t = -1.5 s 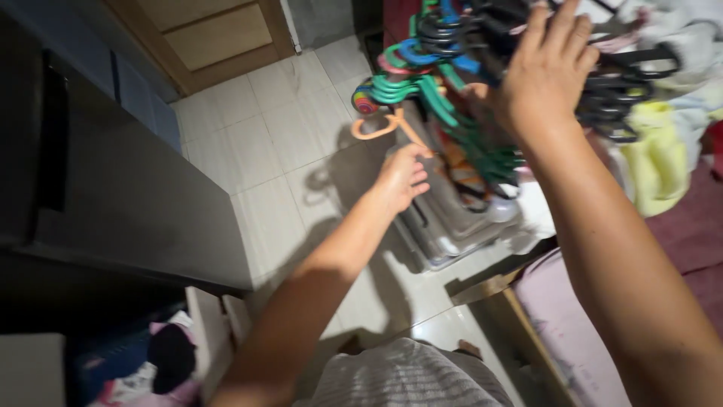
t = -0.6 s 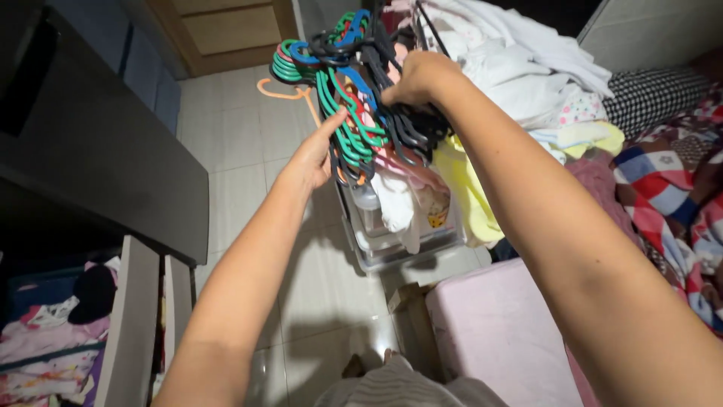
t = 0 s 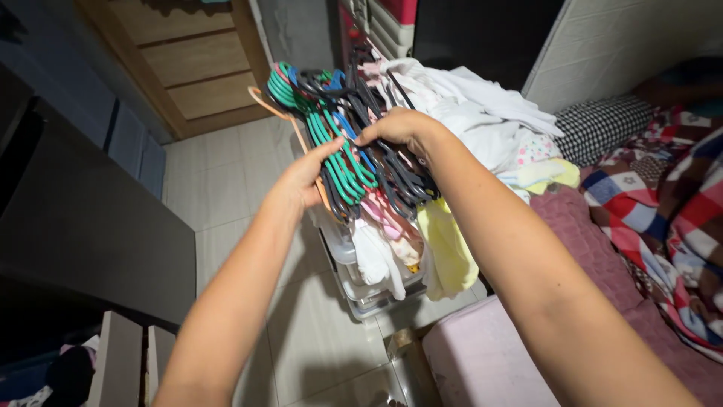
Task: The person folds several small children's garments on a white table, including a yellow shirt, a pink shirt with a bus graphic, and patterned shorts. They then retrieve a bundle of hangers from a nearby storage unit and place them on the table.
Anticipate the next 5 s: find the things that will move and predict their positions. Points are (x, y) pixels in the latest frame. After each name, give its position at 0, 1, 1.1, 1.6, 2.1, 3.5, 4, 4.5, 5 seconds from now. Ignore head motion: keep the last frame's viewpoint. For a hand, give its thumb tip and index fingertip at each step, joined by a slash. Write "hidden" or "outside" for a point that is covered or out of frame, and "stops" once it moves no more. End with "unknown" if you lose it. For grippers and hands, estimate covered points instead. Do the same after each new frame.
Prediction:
bundle of black and blue hangers with clothes: (390, 141) (435, 115) (443, 116) (429, 129) (403, 187) outside outside hidden hidden
bunch of mostly green hangers: (336, 156) (304, 161) (302, 168) (282, 169) (282, 169) hidden hidden hidden hidden
white knit garment: (480, 119) (493, 105) (505, 106) (503, 116) (495, 152) outside outside outside hidden
left hand: (341, 140)/(353, 149) (332, 159)/(335, 155) (323, 166)/(327, 165) (377, 194)/(347, 151) (383, 205)/(386, 191) outside outside unknown
right hand: (358, 141)/(360, 139) (418, 124)/(405, 115) (423, 119)/(411, 110) (402, 127)/(400, 121) (362, 237)/(371, 211) outside outside outside unknown

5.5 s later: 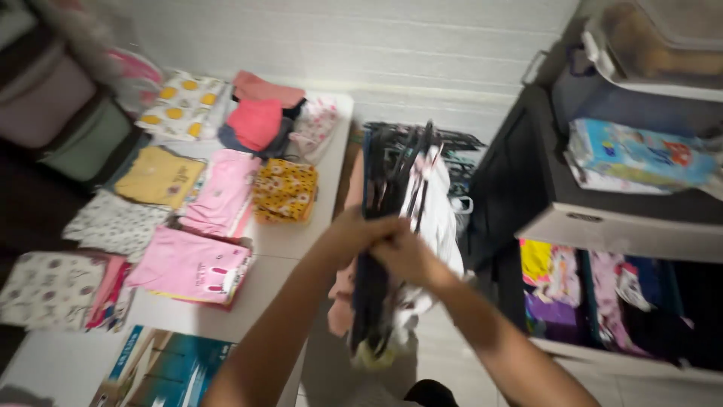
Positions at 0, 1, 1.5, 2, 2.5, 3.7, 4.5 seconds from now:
bundle of black and blue hangers with clothes: (382, 243) outside outside outside outside stops
white knit garment: (435, 220) outside outside outside outside outside outside
left hand: (399, 221)/(397, 223) outside outside outside outside outside outside
right hand: (371, 248)/(367, 248) (260, 299)/(246, 304) (219, 349)/(202, 324) (155, 397)/(126, 386) outside/(124, 406) outside (365, 392)/(347, 390)

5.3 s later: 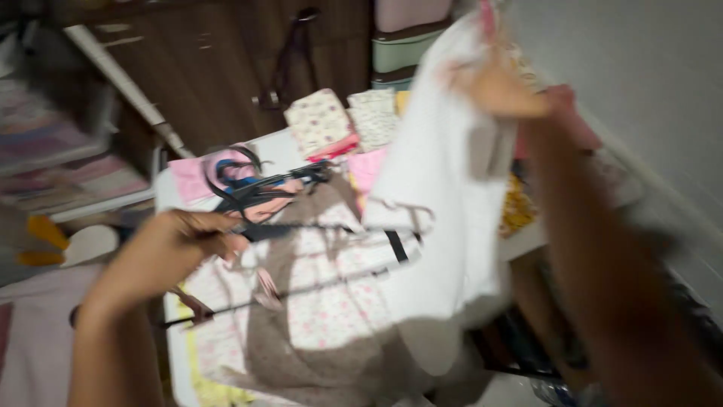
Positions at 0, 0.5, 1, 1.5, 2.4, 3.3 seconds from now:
white knit garment: (393, 246) (439, 195) stops
black hanger with pink clips: (271, 249) (646, 330) (656, 317) hidden hidden hidden
black clip hanger with pink floral garment: (288, 288) (288, 288) (288, 288) (288, 288) (242, 255) (168, 276)
left hand: (242, 244)/(248, 233) (506, 264)/(503, 229) (366, 266)/(355, 250) (264, 230)/(262, 221) (218, 218)/(214, 212) (205, 213)/(208, 209)

